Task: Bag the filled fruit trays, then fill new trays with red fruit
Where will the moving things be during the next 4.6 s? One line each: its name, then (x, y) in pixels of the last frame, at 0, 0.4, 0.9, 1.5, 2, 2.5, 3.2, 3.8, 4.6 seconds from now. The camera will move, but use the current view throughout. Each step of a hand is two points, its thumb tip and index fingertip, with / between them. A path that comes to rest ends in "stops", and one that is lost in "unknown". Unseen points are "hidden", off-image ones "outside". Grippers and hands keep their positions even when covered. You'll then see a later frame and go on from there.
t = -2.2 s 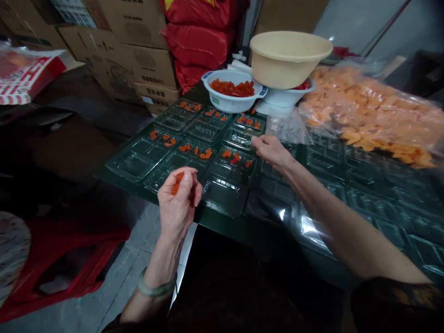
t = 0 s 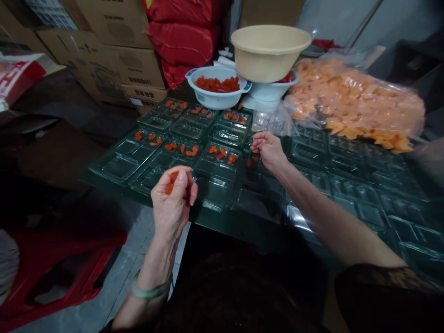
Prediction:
handful of red-orange fruit pieces: (171, 183) (192, 181) (198, 187) (236, 185) (225, 183) (252, 192) hidden hidden hidden
left hand: (188, 172)/(189, 171) (207, 174)/(209, 172) (214, 179)/(217, 178) (240, 186)/(246, 185) (239, 179)/(241, 183) (244, 177)/(266, 184) (231, 179)/(238, 180) (239, 186)/(238, 179) (327, 192)/(321, 195)
right hand: (259, 146)/(256, 138) (258, 151)/(257, 151) (250, 158)/(251, 160) (233, 186)/(238, 181) (257, 163)/(257, 160) (262, 168)/(244, 178) (289, 157)/(291, 148) (282, 155)/(277, 154) (317, 153)/(298, 163)

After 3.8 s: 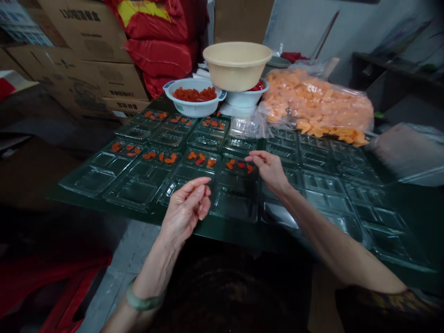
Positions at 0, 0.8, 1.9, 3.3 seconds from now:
left hand: (208, 187)/(210, 181) (286, 186)/(284, 189) (251, 154)/(270, 165) (270, 159)/(273, 158)
right hand: (253, 156)/(250, 155) (279, 152)/(267, 162) (275, 170)/(273, 162) (286, 176)/(283, 175)

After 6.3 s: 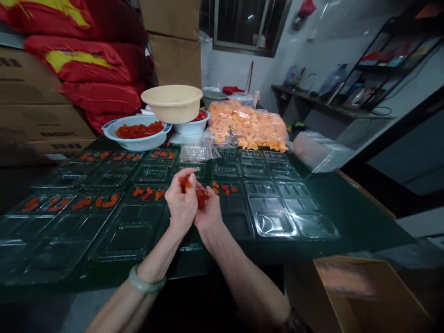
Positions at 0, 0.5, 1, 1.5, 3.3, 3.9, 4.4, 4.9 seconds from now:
handful of red-orange fruit pieces: (185, 183) (165, 199) (135, 221) (128, 216) (136, 221) (140, 220) (137, 223) (134, 223)
small bunch of red fruit pieces: hidden (198, 207) (194, 153) (196, 149) hidden hidden hidden hidden
left hand: (195, 175)/(195, 171) (169, 180)/(167, 179) (139, 199)/(145, 201) (136, 195)/(143, 199) (140, 201)/(153, 204) (145, 200)/(156, 204) (141, 203)/(153, 205) (138, 203)/(150, 207)

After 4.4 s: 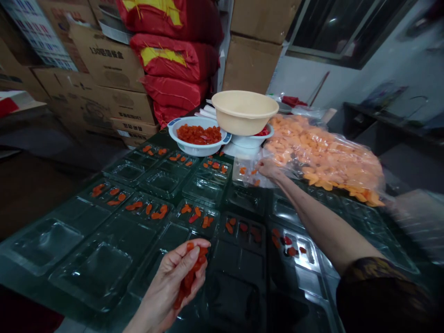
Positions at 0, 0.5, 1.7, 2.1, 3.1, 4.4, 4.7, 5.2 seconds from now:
handful of red-orange fruit pieces: (189, 275) (186, 275) (189, 275) (193, 276) (200, 282) (209, 279) stops
left hand: (200, 247)/(207, 245) (198, 247)/(203, 246) (203, 252)/(202, 245) (206, 251)/(207, 250) (215, 258)/(215, 250) (220, 259)/(217, 252) (224, 255)/(221, 250) (225, 260)/(216, 250)
right hand: (253, 166)/(257, 170) (257, 181)/(262, 182) (254, 171)/(254, 171) unknown

